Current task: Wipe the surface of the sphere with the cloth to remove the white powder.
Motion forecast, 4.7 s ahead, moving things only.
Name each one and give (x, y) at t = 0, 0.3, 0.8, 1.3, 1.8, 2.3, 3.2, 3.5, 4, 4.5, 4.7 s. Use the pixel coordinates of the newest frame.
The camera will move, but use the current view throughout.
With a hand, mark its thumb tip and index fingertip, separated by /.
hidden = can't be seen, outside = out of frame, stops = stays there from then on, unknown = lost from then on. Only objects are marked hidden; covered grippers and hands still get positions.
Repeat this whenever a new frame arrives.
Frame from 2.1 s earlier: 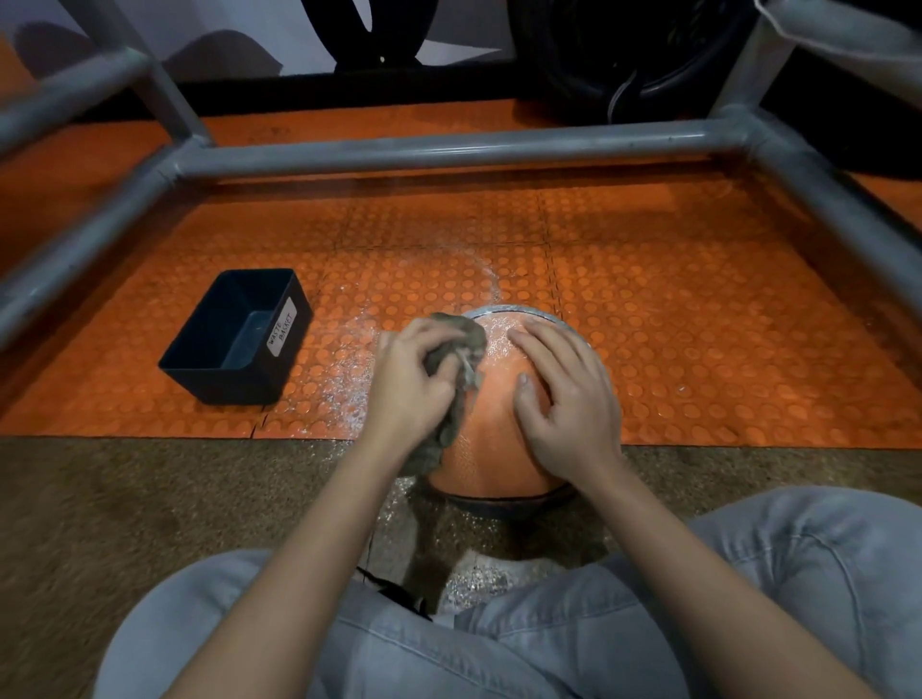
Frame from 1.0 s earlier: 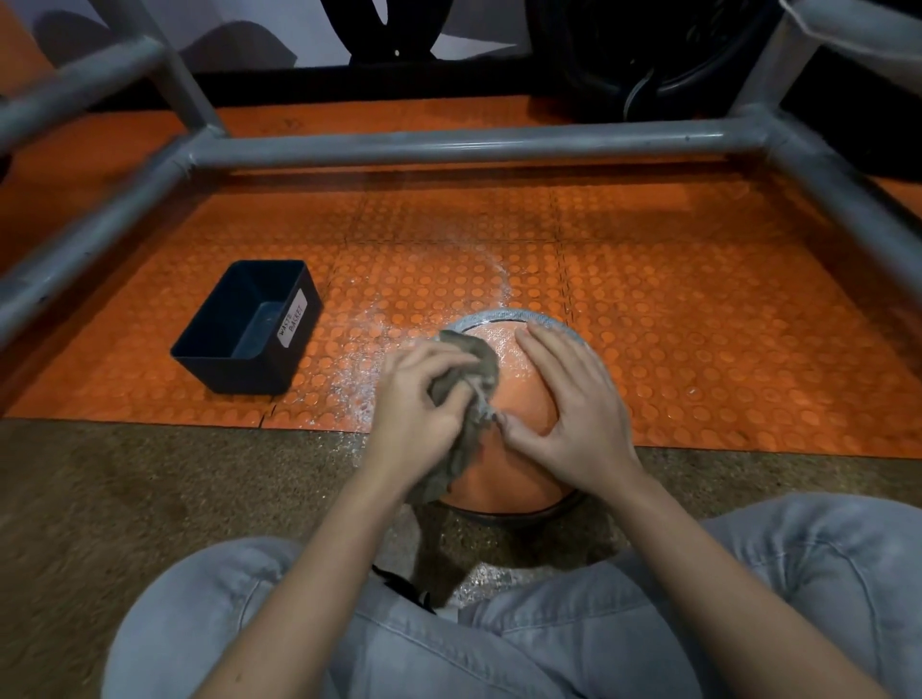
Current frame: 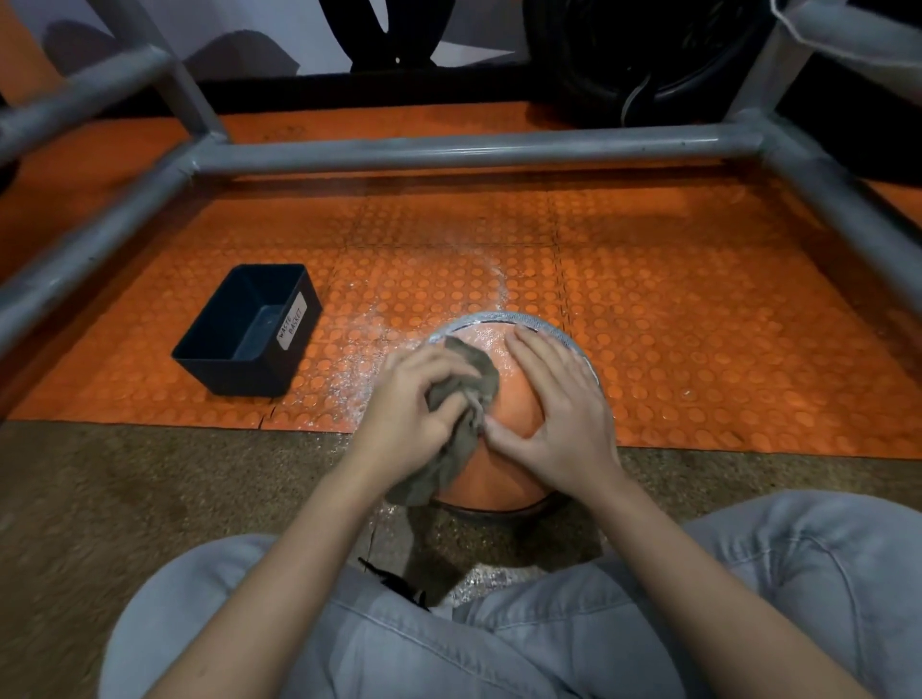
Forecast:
olive green cloth: (454, 415) (433, 379) (430, 401) (443, 405) (446, 422) (457, 414) (461, 415) (420, 435) (428, 429) (439, 423) (441, 426)
left hand: (471, 389)/(486, 375) (447, 338)/(461, 324) (449, 367)/(460, 355) (456, 372)/(471, 361) (461, 395)/(474, 383) (462, 388)/(477, 368) (452, 376)/(458, 364) (395, 380)/(408, 386) (403, 375)/(412, 382) (408, 370)/(416, 377) (409, 369)/(414, 380)
right hand: (481, 409)/(507, 332) (466, 419)/(494, 339) (471, 411)/(498, 332) (470, 406)/(495, 328) (476, 403)/(499, 326) (480, 397)/(507, 322) (499, 378)/(528, 311) (495, 380)/(525, 310) (504, 370)/(535, 309) (511, 362)/(543, 305) (513, 367)/(547, 310)

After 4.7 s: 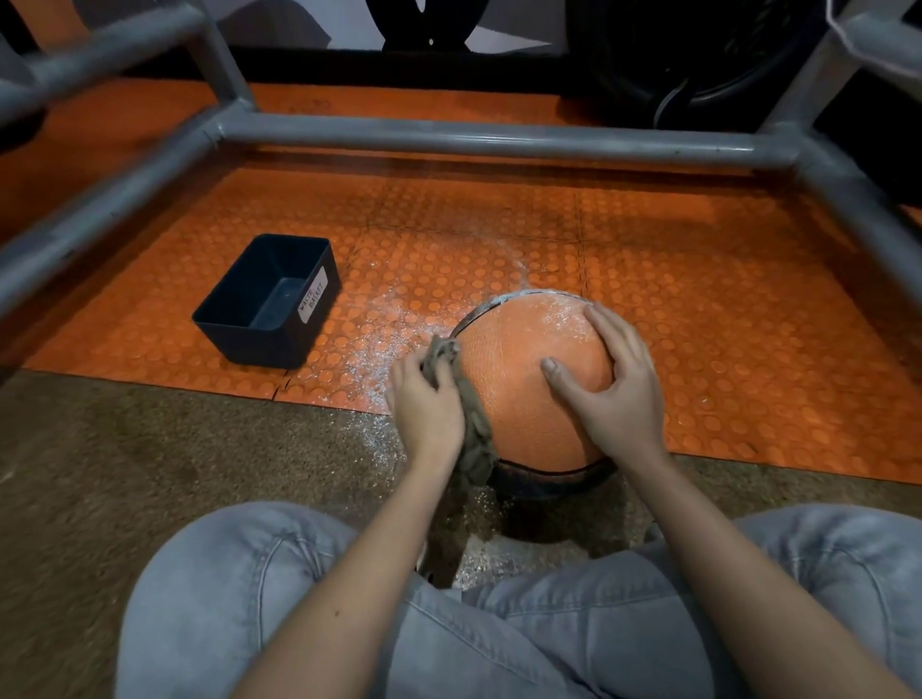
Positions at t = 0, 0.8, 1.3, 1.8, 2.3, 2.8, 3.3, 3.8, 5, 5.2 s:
olive green cloth: (464, 411) (521, 386) (532, 387) (490, 392) (464, 407) (454, 409) (442, 397) (435, 397) (504, 379) (458, 387)
left hand: (437, 351)/(441, 363) (521, 369)/(520, 352) (535, 378)/(536, 358) (485, 355)/(489, 350) (437, 354)/(444, 356) (427, 356)/(437, 365) (435, 336)/(444, 341) (429, 331)/(438, 339) (505, 340)/(510, 326) (455, 322)/(462, 322)
right hand: (548, 357)/(583, 302) (578, 336)/(610, 295) (578, 334)/(608, 291) (564, 347)/(595, 300) (542, 356)/(576, 301) (545, 353)/(577, 299) (536, 361)/(566, 303) (528, 370)/(557, 307) (547, 360)/(572, 306) (537, 365)/(562, 303)

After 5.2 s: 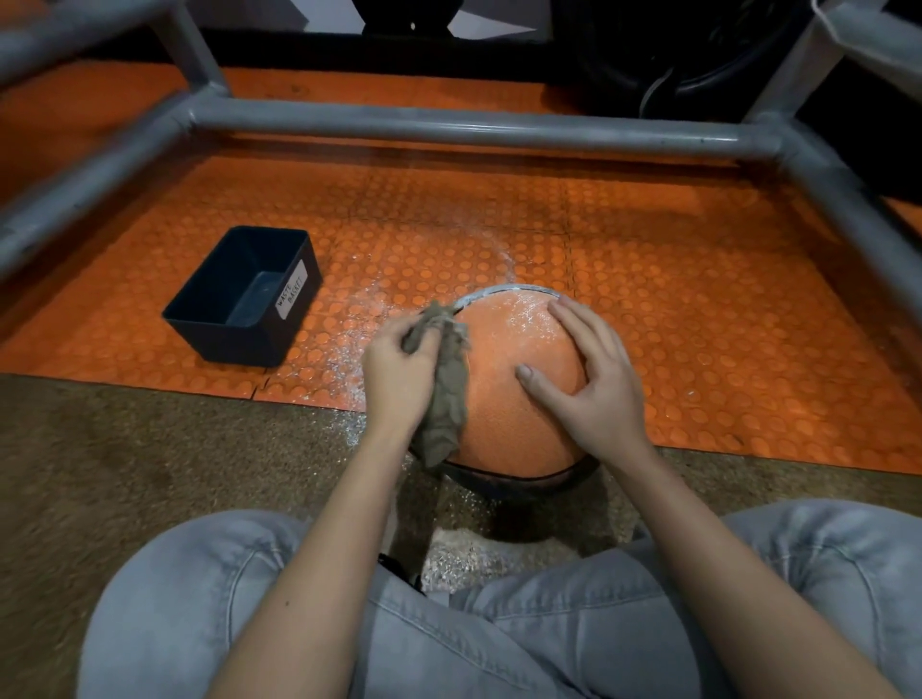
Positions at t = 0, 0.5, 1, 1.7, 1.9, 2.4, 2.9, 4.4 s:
orange and gray basketball: (520, 392) (520, 390) (530, 386) (535, 374) (542, 372) (534, 374) (533, 373) (509, 394)
olive green cloth: (442, 385) (444, 394) (474, 390) (453, 416) (485, 398) (452, 407) (474, 384) (426, 393)
left hand: (438, 318)/(445, 317) (430, 330)/(432, 326) (452, 339)/(456, 328) (431, 353)/(437, 345) (474, 348)/(473, 333) (427, 352)/(437, 348) (455, 342)/(460, 326) (424, 325)/(429, 317)
right hand: (523, 362)/(548, 297) (525, 355)/(549, 295) (539, 341)/(563, 293) (575, 318)/(599, 285) (589, 315)/(613, 284) (570, 324)/(590, 285) (564, 324)/(583, 285) (502, 375)/(532, 314)

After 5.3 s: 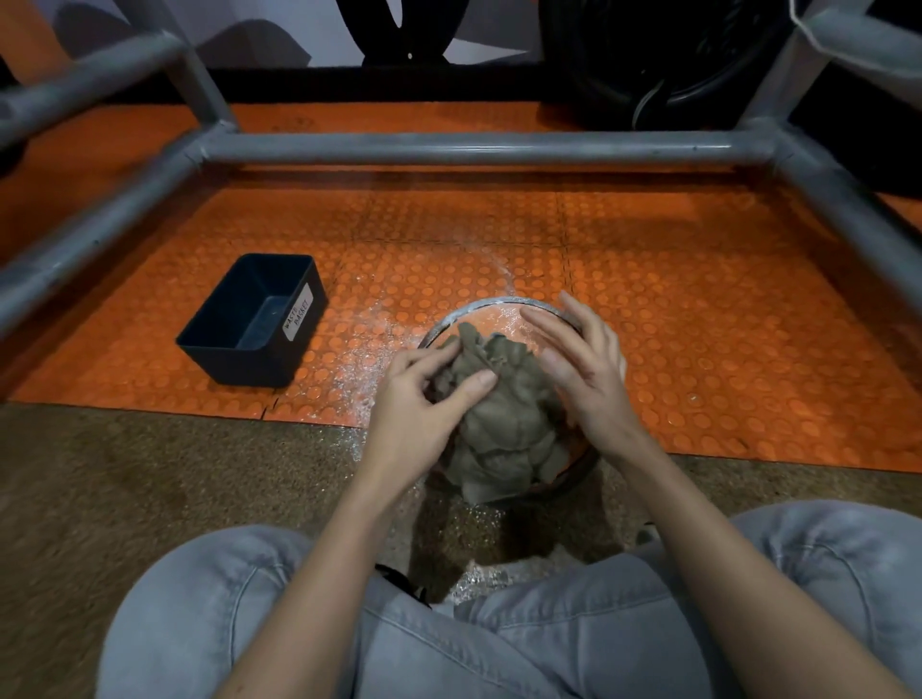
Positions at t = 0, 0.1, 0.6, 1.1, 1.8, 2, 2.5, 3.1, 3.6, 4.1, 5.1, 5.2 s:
olive green cloth: (501, 415) (512, 417) (573, 405) (548, 415) (529, 426) (584, 406) (574, 406) (543, 419) (588, 398) stops
left hand: (496, 371)/(462, 337) (495, 371)/(486, 344) (509, 387)/(486, 327) (516, 400)/(486, 325) (519, 403)/(484, 329) (531, 406)/(492, 328) (533, 404)/(489, 326) (524, 407)/(484, 330) (541, 409)/(496, 328) (547, 409)/(499, 328) (555, 458)/(498, 333) (558, 455)/(495, 332)
right hand: (540, 350)/(526, 306) (508, 384)/(507, 319) (589, 360)/(570, 337) (539, 374)/(528, 359) (517, 382)/(506, 373) (586, 340)/(565, 332) (577, 346)/(559, 337) (537, 365)/(525, 359) (589, 331)/(571, 323) (595, 331)/(578, 322) (585, 338)/(573, 334) (586, 338)/(573, 333)

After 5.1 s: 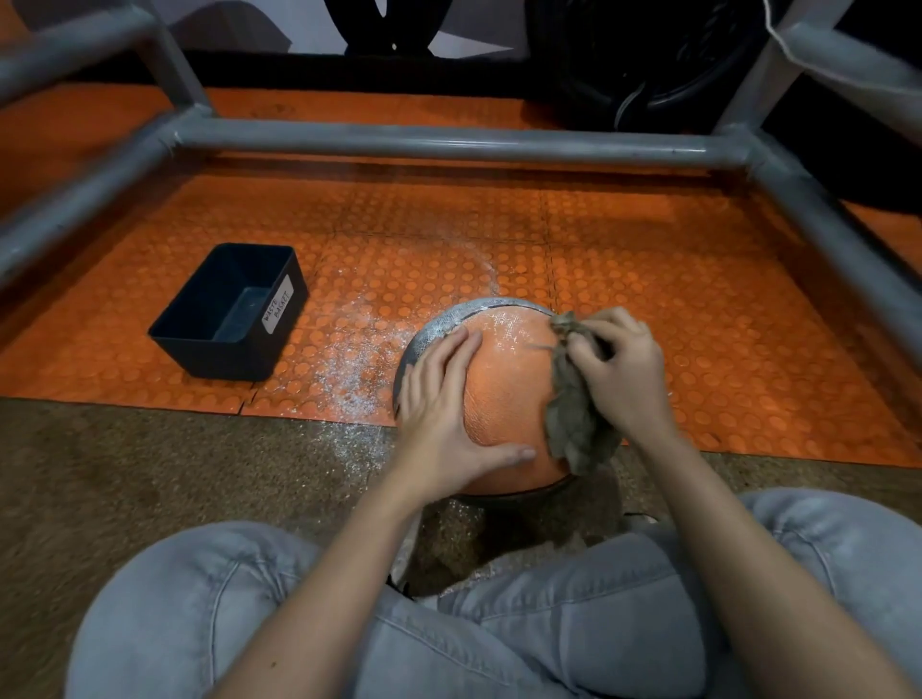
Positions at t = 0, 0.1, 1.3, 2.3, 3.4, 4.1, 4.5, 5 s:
olive green cloth: (575, 395) (574, 395) (573, 391) (535, 406) (536, 376) (571, 380) (570, 379) (515, 383)
left hand: (540, 451)/(485, 327) (543, 448)/(482, 327) (552, 444)/(485, 328) (546, 442)/(478, 332) (540, 438)/(481, 321) (549, 437)/(487, 318) (554, 437)/(488, 318) (545, 432)/(485, 323)
right hand: (570, 333)/(557, 329) (571, 334)/(557, 328) (562, 328)/(550, 320) (508, 358)/(495, 349) (538, 359)/(511, 345) (568, 336)/(537, 321) (567, 333)/(532, 322) (524, 368)/(494, 357)

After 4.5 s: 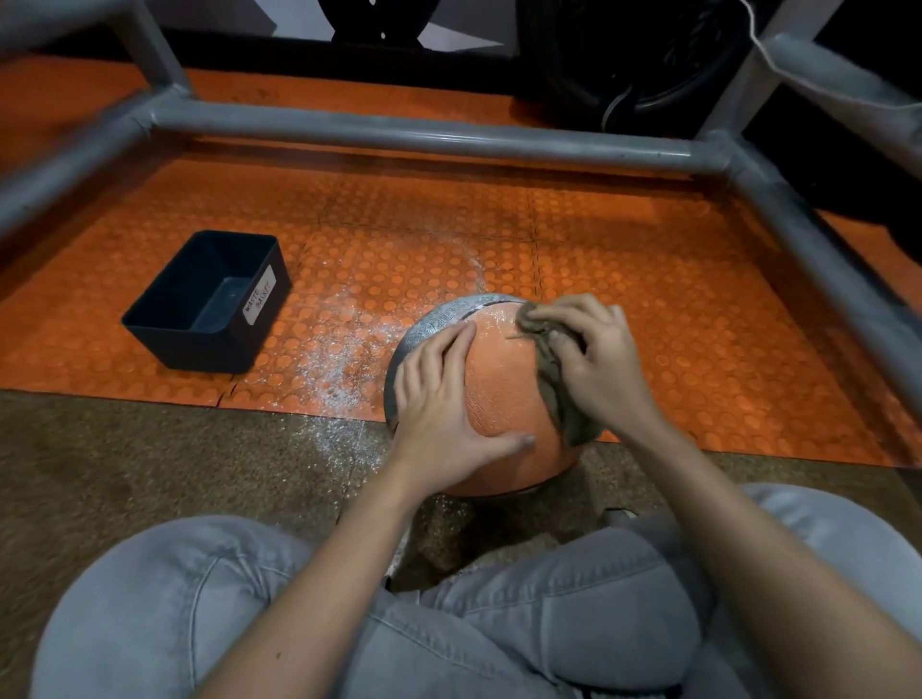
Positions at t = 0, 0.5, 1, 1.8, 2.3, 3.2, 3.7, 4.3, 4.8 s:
orange and gray basketball: (486, 396) (484, 396) (486, 392) (486, 393) (489, 393) (499, 387) (511, 383) stops
olive green cloth: (556, 376) (502, 379) (562, 359) (570, 372) (578, 371) (581, 368) (569, 365) (543, 374) (510, 396)
left hand: (540, 433)/(476, 314) (531, 428)/(473, 318) (544, 430)/(477, 314) (546, 425)/(477, 307) (549, 423)/(483, 308) (502, 419)/(439, 300) (535, 422)/(467, 313) (532, 412)/(474, 311) (512, 416)/(466, 317)
right hand: (554, 330)/(520, 318) (512, 364)/(481, 353) (548, 312)/(514, 300) (565, 324)/(536, 306) (576, 323)/(549, 303) (580, 319)/(557, 296) (559, 320)/(534, 302) (532, 339)/(512, 328) (496, 392)/(478, 377)

